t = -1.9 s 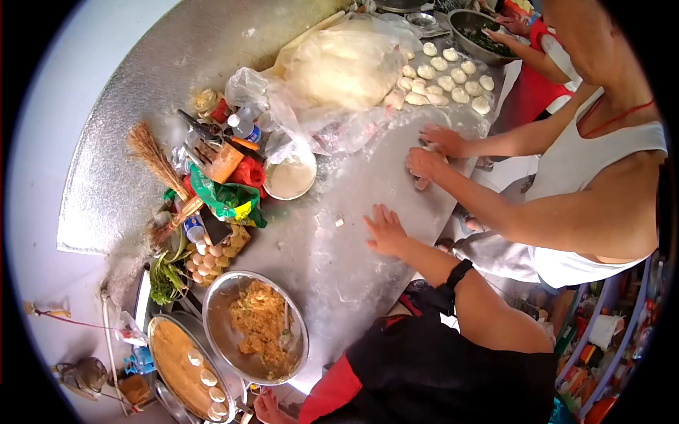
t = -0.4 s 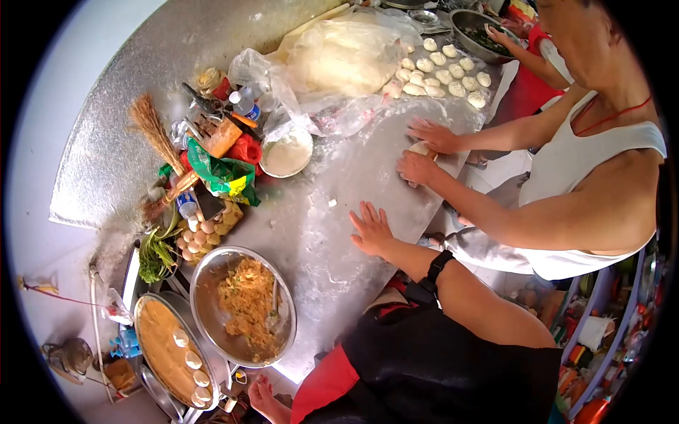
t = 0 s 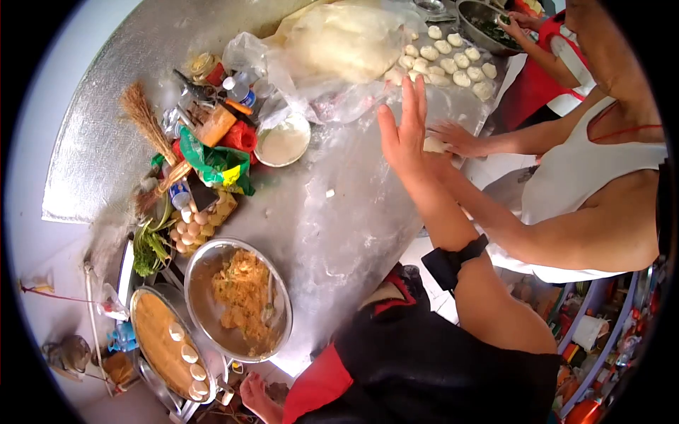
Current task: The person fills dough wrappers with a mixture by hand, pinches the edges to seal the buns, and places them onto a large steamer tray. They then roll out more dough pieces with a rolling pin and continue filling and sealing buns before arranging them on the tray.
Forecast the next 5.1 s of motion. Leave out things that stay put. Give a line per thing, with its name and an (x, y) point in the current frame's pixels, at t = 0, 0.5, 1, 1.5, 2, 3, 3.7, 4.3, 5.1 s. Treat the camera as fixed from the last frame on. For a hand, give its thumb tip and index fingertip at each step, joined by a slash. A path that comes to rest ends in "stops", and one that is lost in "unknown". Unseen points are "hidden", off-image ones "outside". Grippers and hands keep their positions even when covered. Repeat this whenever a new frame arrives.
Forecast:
left hand: (249, 378)/(250, 375) (248, 372)/(249, 370) (253, 369)/(254, 366) (256, 374)/(258, 372) (263, 371)/(269, 369) (229, 355)/(239, 331) outside outside outside
right hand: (379, 110)/(406, 79) (364, 228)/(370, 205) (349, 211)/(355, 186) (320, 211)/(326, 183) (312, 266)/(308, 263) (215, 337)/(203, 314) (248, 406)/(235, 400) outside outside

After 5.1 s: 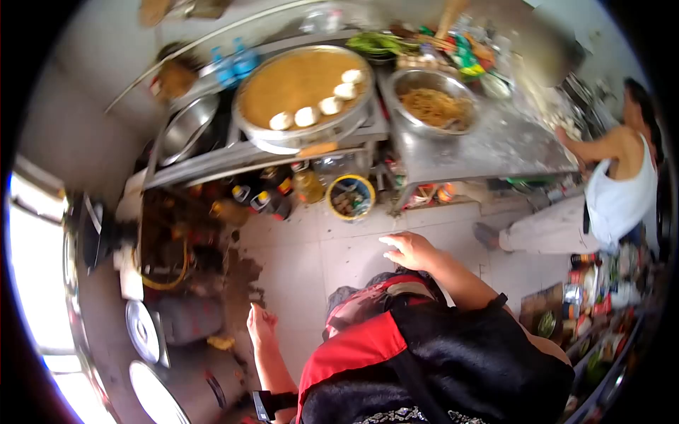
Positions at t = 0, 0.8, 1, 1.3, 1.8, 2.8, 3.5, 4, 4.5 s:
clear plastic sheet: (527, 83) (527, 83) (527, 83) (527, 83) (527, 83) (523, 91) (515, 94) stops
left hand: (251, 303)/(260, 315) (435, 101)/(426, 92) (440, 102)/(434, 100) (451, 82)/(447, 83) (475, 93)/(471, 96) (489, 91)/(483, 94) (486, 94)/(478, 98) (497, 94)/(494, 96) (522, 105)/(514, 106)
right hand: (387, 256)/(383, 240) (498, 173)/(497, 167) (504, 163)/(504, 157) (516, 137)/(515, 131) (529, 111)/(528, 114) (551, 112)/(555, 115) (554, 127)/(559, 129) (527, 111)/(522, 109) (525, 101)/(521, 99)

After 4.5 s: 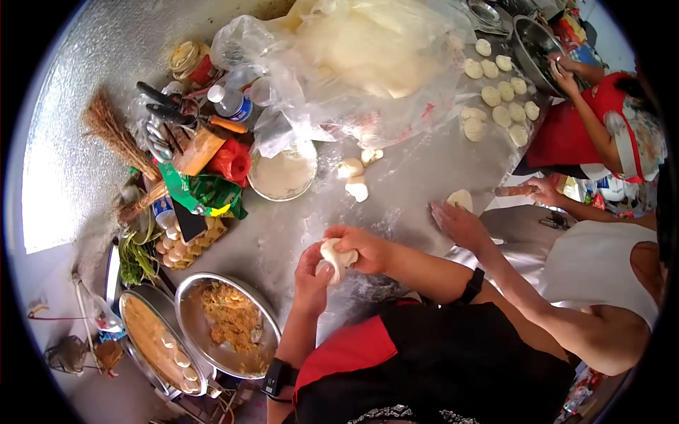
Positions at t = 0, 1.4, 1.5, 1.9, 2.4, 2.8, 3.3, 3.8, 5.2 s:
wooden rolling pin: (518, 191) (518, 191) (518, 191) (518, 191) (518, 191) (518, 191) (518, 191) (398, 156) (361, 262)
clear plastic sheet: (345, 79) (343, 60) (349, 42) (415, 81) stops
dough piece: (335, 260) (315, 274) (316, 274) (310, 266) (311, 264) (299, 265) (285, 272) stops
dough piece: hidden (373, 208) (373, 208) (373, 208) (373, 208) (371, 218) (368, 230) (372, 236) (344, 286)
dough piece: (358, 189) (358, 189) (358, 189) (358, 189) (358, 189) (342, 226) (328, 243) (304, 262) (307, 263)
dough piece: (371, 155) (371, 155) (371, 155) (370, 129) (379, 176) (387, 187) stops
left hand: (331, 267)/(322, 246) (322, 273)/(307, 259) (321, 274)/(305, 259) (312, 265)/(300, 253) (329, 272)/(311, 252) (325, 271)/(303, 254) (347, 255)/(349, 236) (343, 269)/(327, 251) (337, 281)/(328, 272)
right hand: (336, 246)/(326, 236) (326, 88)/(334, 72) (345, 53)/(350, 52) (376, 136)/(375, 127) (372, 193)/(369, 172) (351, 243)/(338, 224) (372, 245)/(360, 231) (402, 171)/(403, 159) (334, 261)/(326, 243)

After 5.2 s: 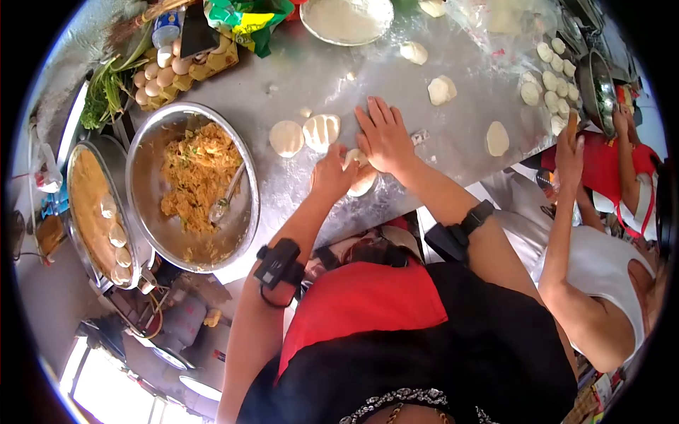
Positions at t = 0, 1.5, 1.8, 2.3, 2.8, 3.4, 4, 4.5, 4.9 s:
wooden rolling pin: (380, 157) (357, 203) (378, 191) (391, 191) (378, 172) (391, 197) (389, 182) (401, 180) (442, 175)
dough piece: (285, 138) (285, 138) (285, 138) (285, 138) (285, 138) (285, 138) (285, 138) (288, 130) (379, 155)
dough piece: (359, 173) (340, 193) (290, 172) stops
dough piece: (321, 131) (321, 131) (342, 141) (355, 173) (360, 166) (354, 181) (358, 180) (331, 155) (307, 134)
left hand: (353, 163)/(343, 151) (328, 181)/(318, 167) (357, 164)/(355, 146) (338, 167)/(334, 155) (354, 162)/(349, 150) (344, 177)/(336, 176) (348, 182)/(344, 178) (299, 136)/(278, 118) (386, 165)/(381, 139)
right hand: (363, 135)/(365, 110) (371, 190)/(369, 166) (389, 181)/(391, 156) (396, 176)/(398, 152) (381, 152)/(382, 132) (394, 191)/(396, 168) (384, 171)/(383, 146) (390, 182)/(391, 156) (406, 183)/(413, 157)

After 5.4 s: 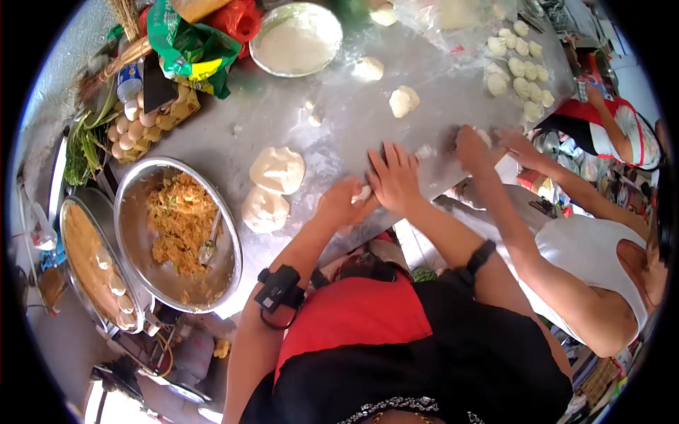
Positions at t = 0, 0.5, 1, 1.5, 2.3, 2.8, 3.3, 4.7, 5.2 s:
wooden rolling pin: (384, 191) (367, 182) (374, 198) (376, 207) (385, 199) (393, 193) (391, 199) (384, 207) (390, 196)
dough piece: (362, 194) (346, 188) (339, 186) (338, 200) (272, 174) (272, 174) (272, 174) (272, 174) hidden
dough piece: (404, 102) (404, 102) (404, 102) (404, 102) (397, 102) (351, 154) (344, 184) (350, 207) (266, 174)
left hand: (363, 202)/(356, 193) (335, 192)/(334, 179) (324, 189)/(319, 181) (322, 191)/(314, 188) (405, 114)/(414, 99) (366, 185)/(366, 156) (333, 179)/(337, 170) (346, 201)/(336, 192) (322, 145)/(313, 122)
right hand: (373, 176)/(375, 149) (350, 157)/(352, 131) (369, 191)/(368, 168) (377, 208)/(374, 187) (379, 207)/(381, 184) (389, 196)/(396, 185) (384, 185)/(384, 162) (381, 210)/(377, 187) (386, 202)/(381, 179)

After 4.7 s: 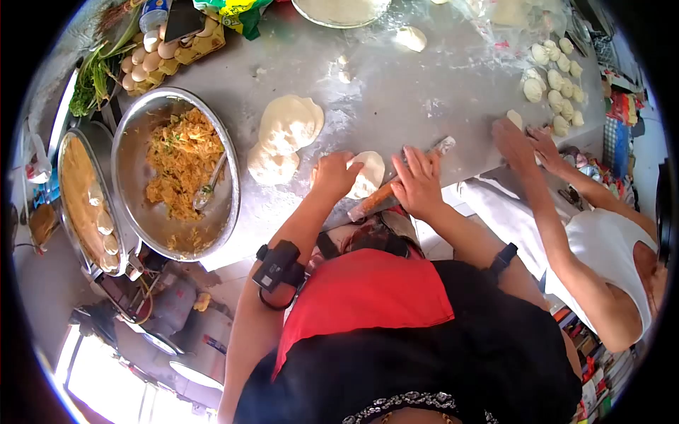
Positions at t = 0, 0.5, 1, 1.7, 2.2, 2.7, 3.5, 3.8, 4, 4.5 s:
wooden rolling pin: (401, 180) (408, 171) (412, 165) (402, 160) (410, 168) (393, 152) (418, 149) (421, 146) (423, 145) (421, 151)
dough piece: (364, 174) (283, 122) (283, 122) (283, 122) (283, 122) (283, 122) hidden hidden hidden hidden
dough piece: (411, 39) (411, 39) (372, 37) (380, 160) (373, 161) (356, 155) (283, 126) stops
dough piece: outside outside outside outside outside outside outside outside outside (382, 94)
left hand: (361, 166)/(353, 155) (349, 101)/(345, 75) (387, 54)/(378, 27) (371, 148)/(366, 138) (356, 164)/(352, 154) (351, 152)/(346, 144) (387, 93)/(380, 60) (442, 8)/outside (442, 8)/outside (405, 121)/(396, 91)
right hand: (397, 183)/(397, 158) (403, 176)/(403, 151) (402, 173)/(404, 149) (395, 142)/(396, 117) (405, 165)/(406, 142) (376, 141)/(375, 114) (408, 161)/(406, 138) (408, 160)/(406, 136) (410, 158)/(411, 136) (412, 159)/(413, 138)

